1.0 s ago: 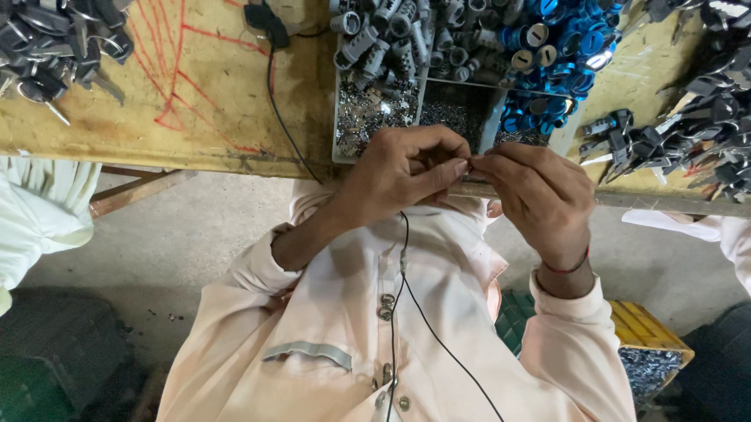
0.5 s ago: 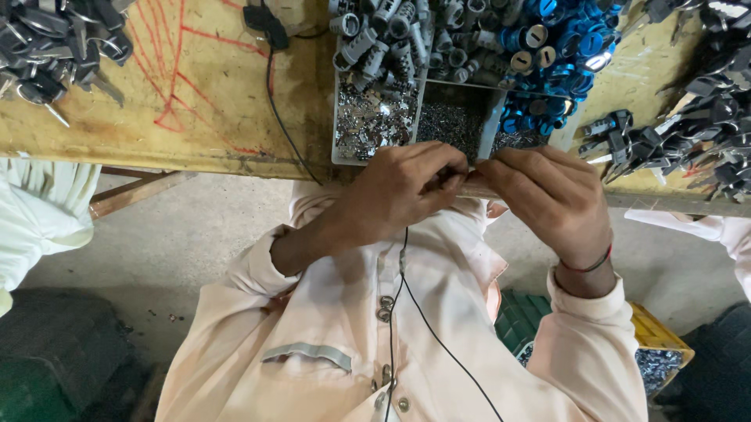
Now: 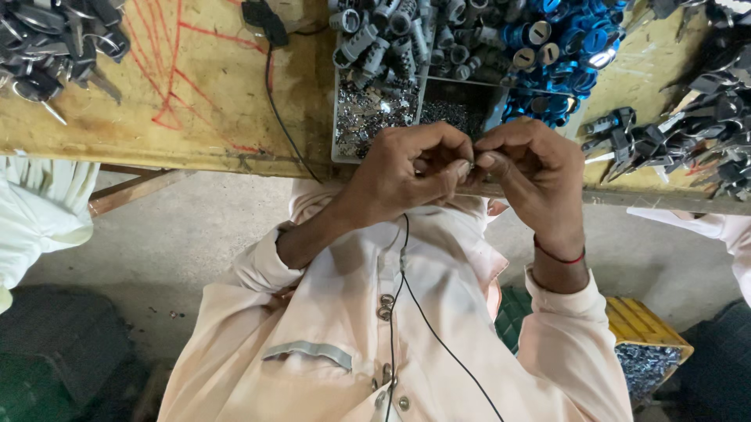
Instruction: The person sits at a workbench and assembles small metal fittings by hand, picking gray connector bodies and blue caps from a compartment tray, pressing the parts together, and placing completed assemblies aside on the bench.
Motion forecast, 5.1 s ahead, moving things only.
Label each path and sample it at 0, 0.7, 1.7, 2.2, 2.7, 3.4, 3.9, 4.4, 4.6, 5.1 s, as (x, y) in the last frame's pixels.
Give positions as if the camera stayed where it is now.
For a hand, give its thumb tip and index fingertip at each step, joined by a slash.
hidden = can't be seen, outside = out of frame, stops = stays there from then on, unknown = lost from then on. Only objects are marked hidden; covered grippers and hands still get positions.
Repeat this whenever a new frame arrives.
small metal cylinder core: (469, 168) (461, 156) (445, 171) (474, 186) (450, 189) (429, 198) (414, 197) (406, 188) (415, 192) (430, 189)
gray cylindrical connector body: hidden hidden hidden hidden hidden hidden hidden (424, 40) (421, 184) (444, 186)
left hand: (460, 168)/(465, 160) (454, 159)/(459, 147) (460, 178)/(461, 165) (460, 186)/(468, 179) (443, 195)/(452, 182) (416, 197)/(428, 195) (411, 202)/(417, 197) (397, 187)/(400, 181) (402, 197)/(410, 189) (425, 189)/(422, 186)
right hand: (486, 157)/(488, 146) (470, 150)/(478, 125) (502, 171)/(506, 168) (483, 187)/(486, 187) (466, 188)/(462, 191) (456, 188)/(443, 197) (468, 186)/(471, 174) (426, 56)/(437, 40) (436, 173)/(424, 149) (460, 175)/(450, 167)

